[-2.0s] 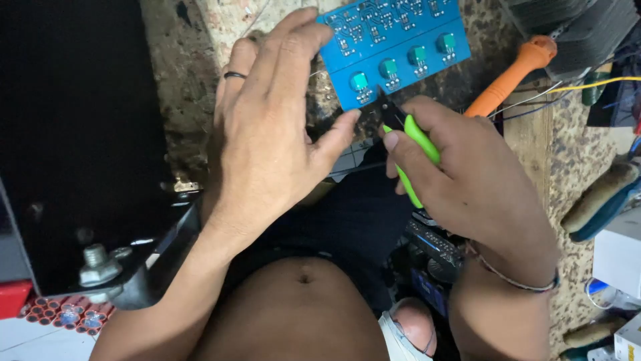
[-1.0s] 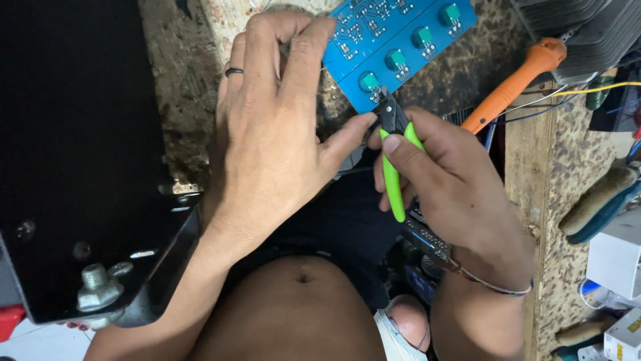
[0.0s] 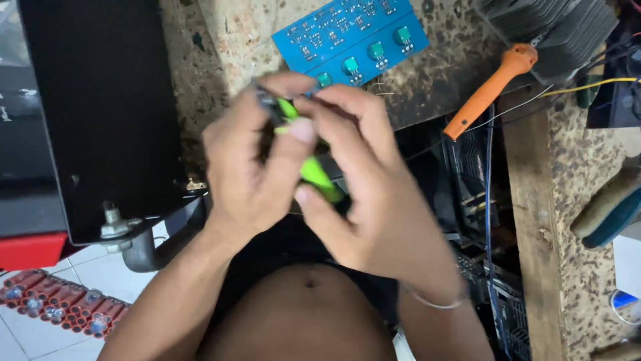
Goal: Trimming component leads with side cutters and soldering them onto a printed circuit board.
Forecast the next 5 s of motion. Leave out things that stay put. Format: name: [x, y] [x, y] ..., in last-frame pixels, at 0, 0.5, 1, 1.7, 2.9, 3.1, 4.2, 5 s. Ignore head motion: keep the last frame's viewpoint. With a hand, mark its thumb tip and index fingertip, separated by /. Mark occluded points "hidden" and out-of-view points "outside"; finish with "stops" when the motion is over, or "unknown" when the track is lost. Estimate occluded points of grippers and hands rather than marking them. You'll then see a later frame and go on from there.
blue circuit board with four green potentiometers: [351, 38] [351, 38] [351, 38] [361, 38] [369, 42] stops
green-handled side cutters: [298, 142] [299, 76] [301, 74] [306, 89] [314, 101] [315, 100] [309, 104] [311, 106]
orange-handled soldering iron: [516, 61] [526, 64] [574, 143] [444, 193] [437, 192] [435, 192] [435, 194] [432, 199]
left hand: [301, 122]/[306, 85] [312, 66]/[281, 71] [326, 68]/[293, 26] [330, 77]/[298, 55] [334, 86]/[305, 69] [335, 86]/[307, 52] [331, 90]/[302, 47] [327, 90]/[302, 64]
right hand: [301, 189]/[301, 108] [489, 121]/[488, 93] [575, 190]/[589, 164] [480, 220]/[478, 204] [468, 219]/[466, 203] [468, 220]/[466, 203] [467, 219]/[462, 201] [461, 225]/[466, 207]

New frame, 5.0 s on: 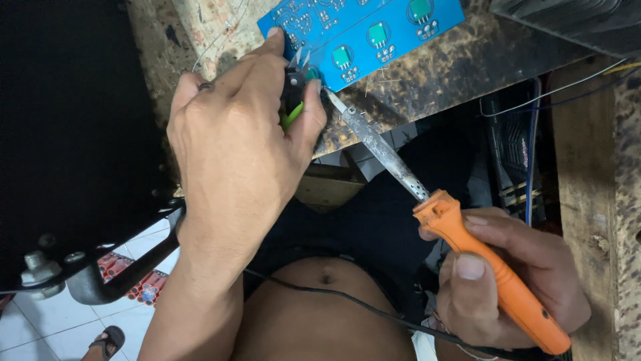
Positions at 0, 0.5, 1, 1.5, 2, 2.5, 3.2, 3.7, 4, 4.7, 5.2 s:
blue circuit board with four green potentiometers: [359, 22] [360, 20] [360, 21] [360, 21] [358, 24] [349, 26] [341, 24] [349, 24] [354, 22] [358, 18] [358, 16]
green-handled side cutters: [292, 104] [293, 103] [293, 104] [295, 101] [293, 105] [281, 114] [276, 101] [291, 101] [294, 100] [300, 102] [285, 119]
orange-handled soldering iron: [439, 212] [448, 209] [443, 210] [456, 213] [468, 228] [511, 231] [447, 209] [443, 211] [446, 207] [443, 208] [489, 223]
left hand: [310, 84]/[279, 54] [315, 83]/[281, 41] [311, 84]/[280, 44] [313, 83]/[282, 49] [310, 83]/[279, 45] [295, 91]/[276, 81] [296, 74]/[270, 81] [312, 82]/[284, 68] [316, 75]/[284, 71] [320, 83]/[288, 83] [297, 92]/[289, 90]
right hand: [472, 247]/[485, 220] [483, 243]/[489, 219] [476, 246]/[484, 220] [492, 253]/[501, 225] [502, 269]/[519, 236] [544, 283]/[551, 244] [484, 248]/[491, 223] [481, 249]/[489, 224] [485, 249]/[496, 224] [478, 244]/[485, 221] [498, 252]/[476, 223]

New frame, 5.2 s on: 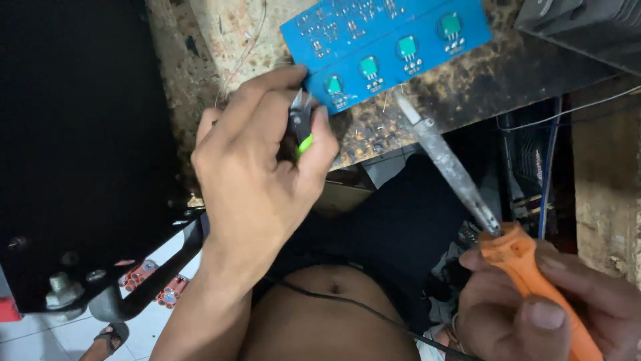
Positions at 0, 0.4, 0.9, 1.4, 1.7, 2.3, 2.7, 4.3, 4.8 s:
blue circuit board with four green potentiometers: [381, 34] [376, 35] [376, 35] [376, 35] [382, 35] [378, 44] [375, 45] [374, 46] [376, 50]
orange-handled soldering iron: [506, 245] [482, 235] [482, 232] [480, 235] [492, 243] [489, 258] [491, 261] [491, 256] [487, 262]
left hand: [317, 111]/[308, 107] [315, 110]/[288, 112] [314, 106]/[289, 98] [313, 106]/[289, 99] [355, 129]/[280, 30] [387, 150]/[300, 68] [387, 149]/[302, 72] [388, 151]/[301, 75] [388, 152]/[300, 79]
right hand: [515, 277]/[491, 243] [515, 264]/[531, 245] [529, 251]/[531, 241] [530, 287]/[543, 252] [532, 306]/[549, 261] [498, 315]/[526, 305] [521, 275]/[487, 277] [525, 295]/[481, 278] [499, 293]/[515, 291]

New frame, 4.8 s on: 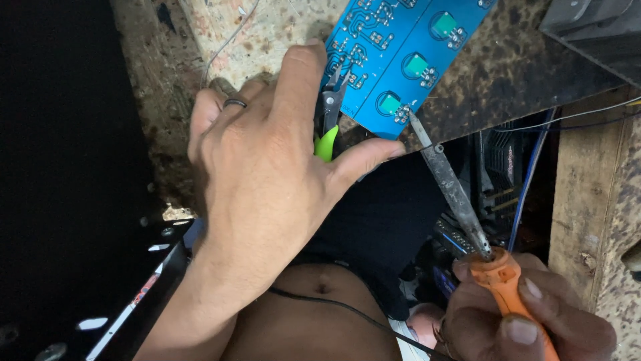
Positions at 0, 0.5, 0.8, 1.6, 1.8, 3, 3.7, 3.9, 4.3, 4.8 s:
blue circuit board with four green potentiometers: [404, 38] [404, 32] [405, 31] [405, 33] [407, 34] [406, 35] [409, 32] [404, 18] [404, 13] [424, 19]
green-handled side cutters: [327, 136] [328, 132] [329, 130] [329, 132] [330, 132] [329, 134] [329, 136] [326, 137] [332, 133] [341, 118]
orange-handled soldering iron: [495, 269] [496, 266] [507, 262] [507, 270] [503, 266] [504, 265] [516, 270] [529, 274] [540, 269] outside
left hand: [410, 157]/[315, 67] [412, 153]/[315, 61] [410, 151]/[316, 60] [414, 156]/[319, 58] [412, 154]/[318, 57] [412, 157]/[318, 61] [404, 149]/[317, 37] [353, 121]/outside [361, 113]/[325, 15] [381, 109]/[344, 18]
right hand: [507, 300]/[525, 299] [520, 285]/[479, 259] [546, 271]/[478, 250] [553, 279]/[481, 255] [548, 282]/[488, 256] [507, 284]/[531, 313] [518, 302]/[540, 328] [517, 300]/[550, 327] [579, 270]/[548, 308] [614, 195]/outside

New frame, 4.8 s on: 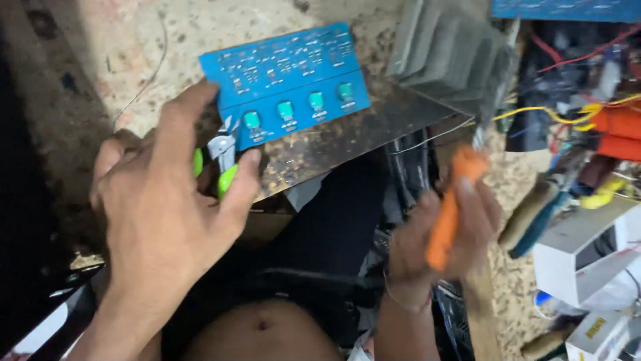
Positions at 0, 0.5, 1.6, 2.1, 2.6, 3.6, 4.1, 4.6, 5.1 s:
blue circuit board with four green potentiometers: [286, 86] [286, 86] [287, 95] [295, 98] [303, 119] [309, 117] [311, 118] [315, 120] [328, 127]
green-handled side cutters: [220, 170] [152, 275] [297, 217] [285, 244] [278, 234] [271, 220] [277, 215] [279, 213] [290, 215]
orange-handled soldering iron: [468, 166] [427, 118] [410, 119] stops
left hand: [253, 160]/[207, 97] [188, 266]/[193, 257] [247, 164]/[199, 84] [267, 164]/[189, 60] [256, 178]/[204, 89] [247, 171]/[212, 87] [241, 159]/[218, 92] [241, 155]/[222, 95] [234, 150]/[234, 117]
right hand: [433, 197]/[466, 193] [426, 164]/[436, 125] [300, 217]/[265, 220] [281, 245]/[267, 230] [268, 219]/[249, 236] [256, 203]/[248, 228] [258, 199]/[252, 229] [260, 201]/[256, 229] [266, 206]/[274, 238]

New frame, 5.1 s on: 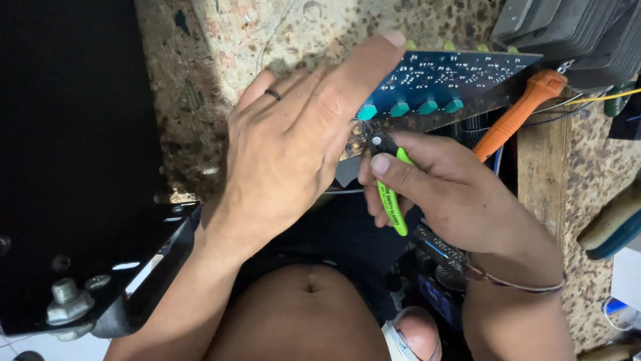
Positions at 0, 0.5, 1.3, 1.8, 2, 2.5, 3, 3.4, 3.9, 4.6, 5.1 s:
blue circuit board with four green potentiometers: [441, 84] [441, 87] [439, 84] [415, 66] stops
green-handled side cutters: [391, 172] [403, 166] [405, 156] [392, 194] [390, 191] [386, 189] [383, 189] [382, 187] [381, 186] [379, 187] [384, 184]
left hand: [345, 95]/[371, 52] [345, 91]/[377, 56] [342, 100]/[365, 53] [359, 138]/[338, 22] [361, 134]/[339, 25] [357, 133]/[339, 28] [353, 133]/[339, 29] [352, 132]/[337, 29] [351, 133]/[338, 29] [350, 132]/[334, 40] [353, 130]/[333, 31]
right hand: [369, 159]/[366, 195] [377, 156]/[387, 203] [379, 153]/[402, 204] [382, 169]/[357, 200] [384, 164]/[361, 197] [379, 162]/[358, 197] [378, 163]/[356, 195] [378, 160]/[355, 193] [377, 158]/[354, 193] [377, 158]/[356, 191] [377, 153]/[369, 191]

